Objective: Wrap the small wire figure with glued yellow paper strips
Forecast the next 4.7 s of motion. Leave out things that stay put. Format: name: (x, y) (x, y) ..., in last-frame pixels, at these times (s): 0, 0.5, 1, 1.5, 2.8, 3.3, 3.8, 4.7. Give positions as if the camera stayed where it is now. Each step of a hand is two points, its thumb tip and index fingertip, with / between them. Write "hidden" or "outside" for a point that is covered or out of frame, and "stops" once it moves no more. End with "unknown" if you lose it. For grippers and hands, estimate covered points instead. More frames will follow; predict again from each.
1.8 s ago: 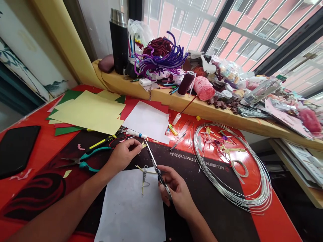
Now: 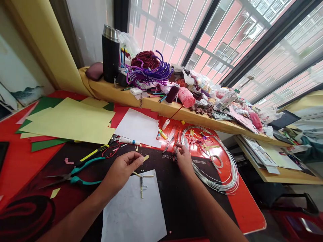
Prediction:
silver scissors: (176, 148) (170, 147) (168, 147) (172, 149) stops
small yellow paper strip: (146, 158) (146, 159) (146, 159) (148, 162) (156, 175) (154, 183) stops
left hand: (146, 156)/(144, 162) (146, 157)/(145, 162) (146, 158)/(144, 162) (147, 161)/(145, 165) (148, 163)/(148, 165) (149, 165)/(148, 168) (148, 165)/(148, 169) (154, 142)/(153, 140)
right hand: (174, 145)/(174, 145) (170, 152)/(170, 146) (171, 152)/(170, 149) (154, 164)/(152, 165) (159, 174)/(160, 180) (159, 183)/(160, 188) (160, 181)/(157, 186) (172, 120)/(174, 117)

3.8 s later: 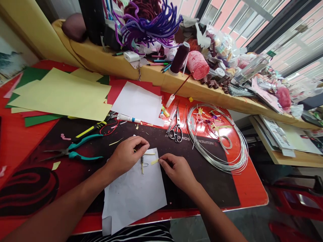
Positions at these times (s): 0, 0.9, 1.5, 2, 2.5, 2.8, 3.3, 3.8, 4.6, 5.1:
small white glue bottle: (170, 101) (170, 101) (173, 98) (149, 110) (136, 130) (133, 135) (132, 138) (135, 141) stops
thin red paintbrush: (182, 85) (182, 85) (189, 84) (189, 105) (185, 124) (184, 133) (186, 137) (185, 135) (186, 135) (184, 137)
left hand: (148, 144)/(149, 148) (153, 120)/(154, 117) (173, 102)/(173, 100) (150, 110)/(152, 106) (138, 130)/(141, 124) (133, 136)/(138, 130) (133, 139)/(138, 134) (135, 141)/(140, 136) (135, 143)/(139, 138) (137, 144)/(141, 140)
right hand: (161, 160)/(158, 164) (178, 93)/(181, 91) (182, 85)/(177, 89) (183, 100)/(175, 106) (174, 122)/(166, 128) (179, 130)/(170, 134) (183, 135)/(174, 138) (181, 132)/(172, 135) (185, 131)/(177, 135) (185, 133)/(177, 137)

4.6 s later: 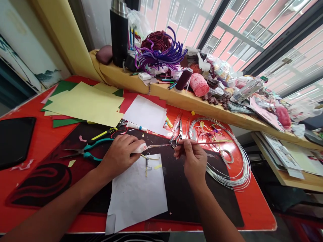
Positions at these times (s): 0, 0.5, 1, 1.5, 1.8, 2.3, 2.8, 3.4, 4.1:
small white glue bottle: (140, 149) (141, 149) (139, 148) (138, 148) (138, 148) (137, 146) (154, 138) stops
thin red paintbrush: (187, 143) (186, 145) (185, 149) (186, 150) (186, 151) (187, 150) (191, 158) (198, 163) (194, 161)
left hand: (141, 149)/(145, 145) (143, 150)/(146, 147) (142, 149)/(145, 145) (142, 148)/(144, 145) (142, 148)/(144, 146) (142, 148)/(143, 145) (158, 141)/(158, 138) (155, 154)/(154, 156) (155, 168)/(152, 171)
right hand: (186, 139)/(180, 143) (186, 141)/(179, 144) (183, 146)/(176, 148) (185, 148)/(176, 150) (186, 147)/(179, 150) (189, 146)/(181, 149) (195, 153)/(187, 157) (197, 158)/(190, 163) (186, 158)/(180, 163)

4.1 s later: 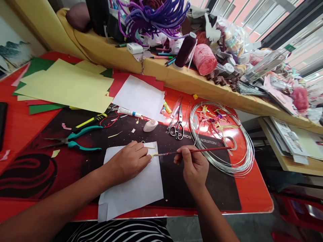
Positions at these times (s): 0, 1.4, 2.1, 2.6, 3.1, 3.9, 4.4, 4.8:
thin red paintbrush: (193, 151) (193, 150) (194, 149) (196, 150) (199, 154) (200, 156) stops
right hand: (184, 147)/(177, 153) (185, 146)/(179, 152) (187, 146)/(180, 151) (189, 146)/(182, 151) (195, 149)/(186, 153) (196, 152)/(187, 156) stops

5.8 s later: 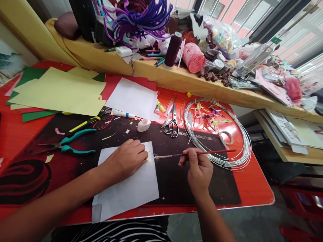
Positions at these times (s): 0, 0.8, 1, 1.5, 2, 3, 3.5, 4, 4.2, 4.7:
thin red paintbrush: (195, 154) (188, 156) (191, 155) (191, 155) (191, 155) (190, 155) (187, 154) (192, 149) (192, 148) (192, 139)
right hand: (191, 149)/(184, 153) (179, 152)/(173, 158) (183, 151)/(176, 158) (184, 151)/(177, 157) (183, 151)/(176, 157) (184, 151)/(178, 157) (181, 150)/(175, 156) (188, 145)/(181, 151) (188, 143)/(181, 149) (190, 133)/(182, 140)

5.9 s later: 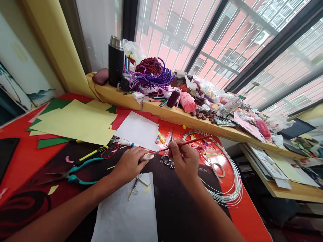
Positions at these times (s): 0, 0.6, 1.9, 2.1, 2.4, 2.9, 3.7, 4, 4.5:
small white glue bottle: (147, 157) (152, 160) (169, 126) (168, 127) stops
thin red paintbrush: (183, 144) (182, 148) (187, 115) stops
left hand: (148, 157)/(149, 156) (154, 161)/(153, 161) (169, 129)/(167, 127) (167, 129)/(167, 126) (166, 131)/(167, 126) (147, 185)/(147, 182) (148, 187)/(145, 190) (148, 186)/(145, 190) (149, 185)/(148, 189)
right hand: (172, 141)/(168, 149) (169, 148)/(165, 151) (165, 179)/(159, 186) (165, 179)/(159, 186) (164, 180)/(158, 186) (163, 180)/(157, 186) (162, 180)/(157, 185) (162, 180)/(157, 185) (154, 186)/(151, 187)

